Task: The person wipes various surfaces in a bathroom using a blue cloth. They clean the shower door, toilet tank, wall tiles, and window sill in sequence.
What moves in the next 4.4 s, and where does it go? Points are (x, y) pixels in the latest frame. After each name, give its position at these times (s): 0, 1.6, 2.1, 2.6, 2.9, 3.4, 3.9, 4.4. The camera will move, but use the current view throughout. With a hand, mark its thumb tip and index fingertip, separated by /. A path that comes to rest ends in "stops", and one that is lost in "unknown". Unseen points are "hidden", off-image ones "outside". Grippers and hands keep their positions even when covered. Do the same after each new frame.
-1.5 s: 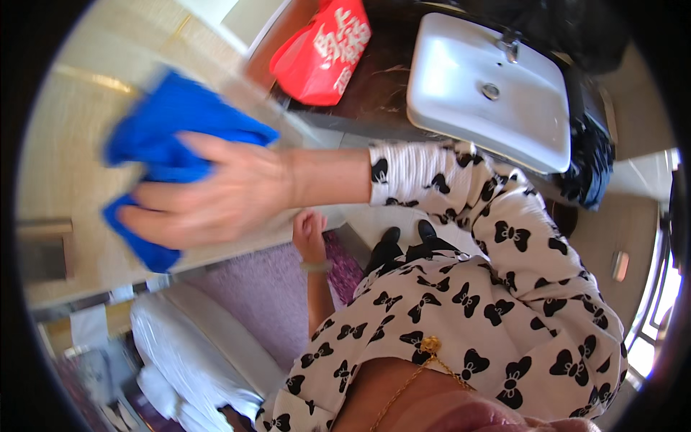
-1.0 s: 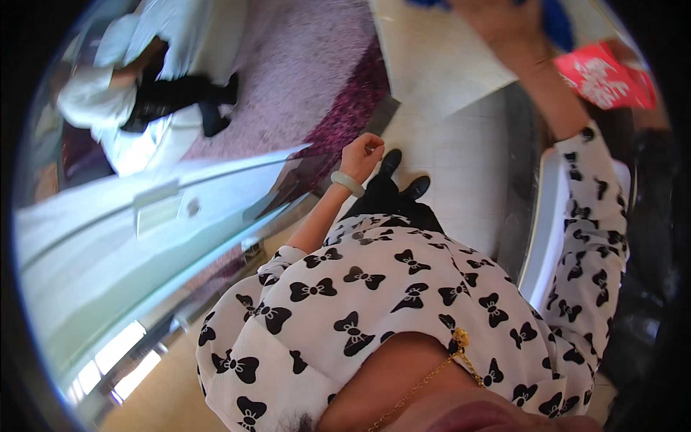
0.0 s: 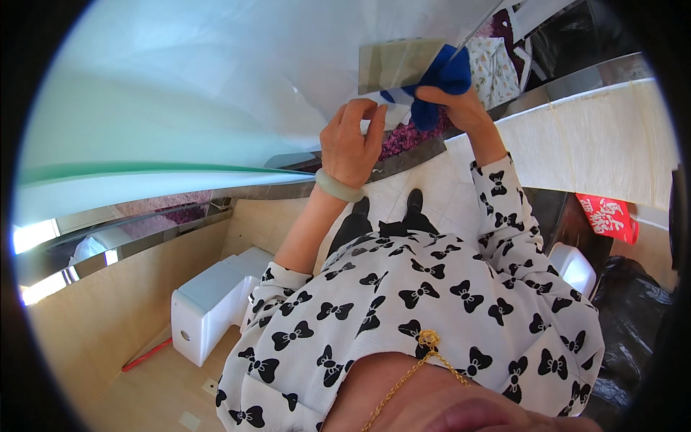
blue cloth: (437, 81) outside outside (535, 8) (502, 38) outside outside outside
frosted glass door: (248, 86) (148, 196) (146, 178) (42, 207) stops
left hand: (378, 112)/(372, 108) (347, 86)/(341, 85) (384, 100)/(379, 96) (426, 74)/(424, 56) (468, 67)/(474, 17) (464, 32)/outside (419, 67)/(407, 28) (360, 115)/(355, 94)
right hand: (413, 90)/(405, 61) outside outside (538, 33)/(530, 11) (513, 59)/(510, 37) unknown

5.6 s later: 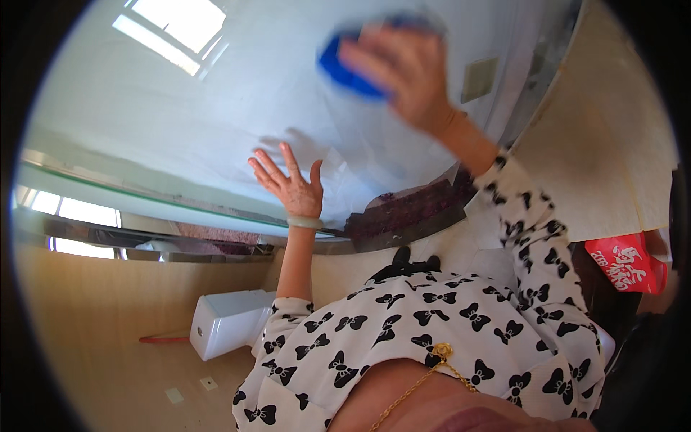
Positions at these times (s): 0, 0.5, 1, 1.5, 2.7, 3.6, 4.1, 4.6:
blue cloth: (367, 56) (373, 123) (377, 60) (354, 9) (295, 92) (362, 54) outside (423, 129)
left hand: (321, 161)/(286, 143) (346, 157)/(337, 134) (339, 142)/(315, 114) (359, 143)/(333, 108) (337, 114)/(280, 94) (367, 86)/(303, 39) (352, 16)/outside (395, 137)/(412, 116)
right hand: (375, 74)/(345, 59) (364, 137)/(340, 132) (373, 79)/(346, 60) (356, 17)/outside (313, 61)/(277, 46) (356, 93)/(324, 64) (416, 4)/outside (453, 145)/(442, 124)

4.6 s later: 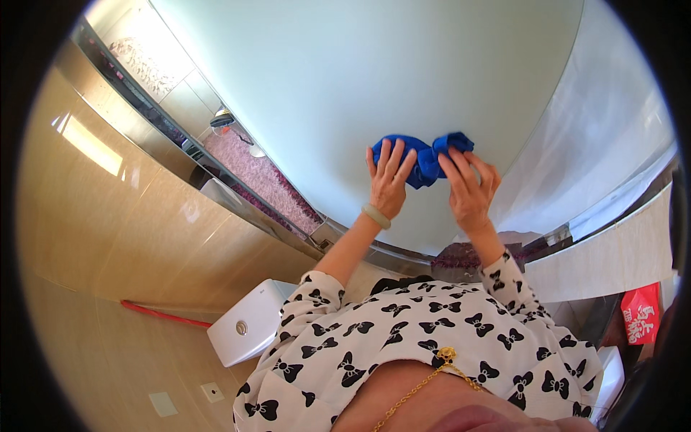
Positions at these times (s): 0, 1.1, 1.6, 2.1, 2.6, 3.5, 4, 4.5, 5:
blue cloth: (424, 159) (435, 66) (320, 87) (365, 172) (304, 85) (365, 127) (391, 107) (297, 82) (309, 99)
left hand: (400, 168)/(414, 147) (386, 138)/(379, 90) (358, 184)/(324, 152) (370, 193)/(356, 166) (356, 164)/(317, 138) (363, 178)/(352, 158) (364, 163)/(359, 144) (357, 159)/(350, 149) (353, 163)/(311, 139)
right hand: (452, 171)/(440, 152) (424, 95)/(432, 59) (349, 121)/(312, 92) (360, 181)/(344, 169) (344, 114)/(305, 90) (370, 127)/(366, 105) (379, 118)/(415, 90) (324, 74)/(289, 38) (332, 103)/(301, 69)

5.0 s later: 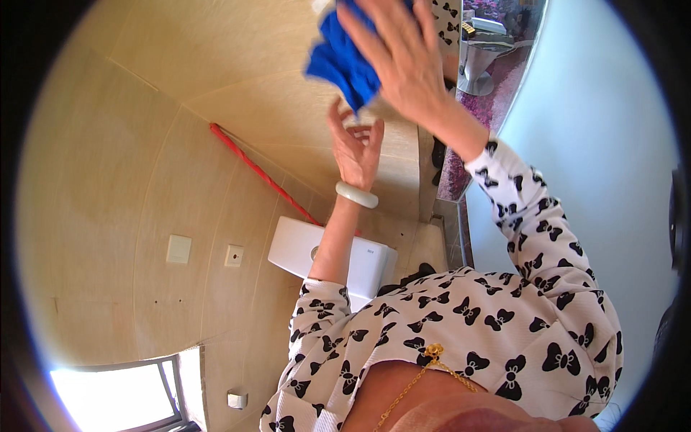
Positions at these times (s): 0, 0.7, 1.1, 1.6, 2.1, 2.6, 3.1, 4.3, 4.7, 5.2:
blue cloth: (348, 54) (365, 96) (385, 144) (310, 23) outside (340, 61) (265, 84) (278, 103) (366, 148) (345, 155)
left hand: (380, 127)/(337, 102) (364, 114)/(345, 96) (393, 154)/(372, 139) (350, 47)/(294, 15) (339, 36)/outside (378, 95)/(330, 54) (308, 90)/(265, 79) (305, 109)/(276, 96) (378, 158)/(356, 145) (351, 152)/(343, 153)
right hand: (368, 62)/(346, 24) (393, 105)/(381, 88) (402, 159)/(388, 141) (365, 63)/(349, 24) (366, 61)/(362, 9) (352, 91)/(335, 48) (290, 95)/(262, 82) (312, 108)/(296, 91) (386, 161)/(371, 147) (361, 166)/(346, 159)

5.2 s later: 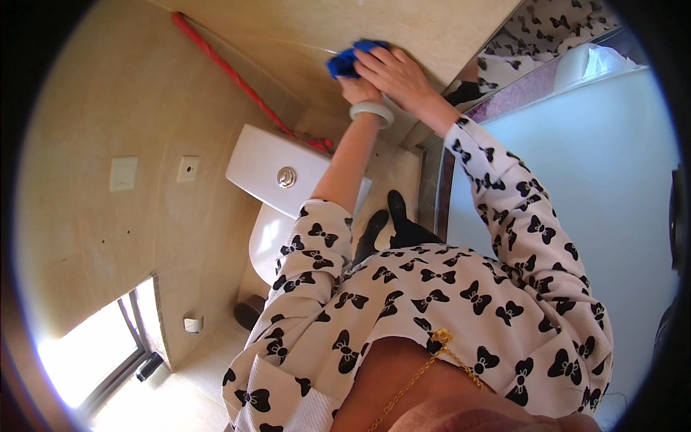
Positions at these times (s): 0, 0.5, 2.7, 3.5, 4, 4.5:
blue cloth: (354, 60) (343, 151) (336, 119) (358, 102) (376, 138) (333, 153)
left hand: (360, 61)/(350, 60) (350, 172)/(339, 152) (363, 165)/(338, 140) (385, 161)/(345, 132) (378, 163)/(343, 135) (355, 185)/(325, 169)
right hand: (374, 75)/(358, 63) (363, 167)/(354, 150) (339, 134)/(338, 116) (358, 117)/(361, 101) (378, 156)/(378, 132) (342, 167)/(332, 159)

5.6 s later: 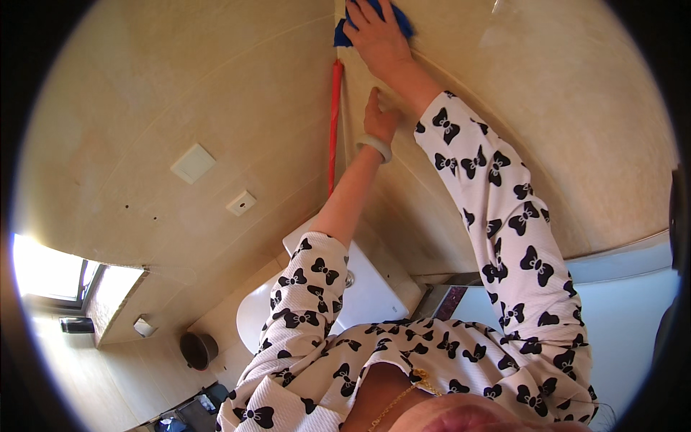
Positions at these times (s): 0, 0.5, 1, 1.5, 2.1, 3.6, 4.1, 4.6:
blue cloth: (369, 19) (438, 121) (472, 118) (547, 73) (406, 79) (417, 70) (434, 79) (430, 160)
left hand: (400, 115)/(376, 98) (439, 168)/(424, 139) (435, 124)/(411, 85) (513, 113)/(499, 53) (398, 133)/(370, 123) (392, 131)/(385, 96) (388, 149)/(395, 112) (385, 165)/(396, 128)
right hand: (364, 47)/(355, 34) (428, 141)/(422, 130) (458, 135)/(450, 115) (539, 91)/(535, 59) (395, 93)/(390, 80) (417, 96)/(415, 71) (428, 99)/(438, 76) (431, 167)/(419, 148)

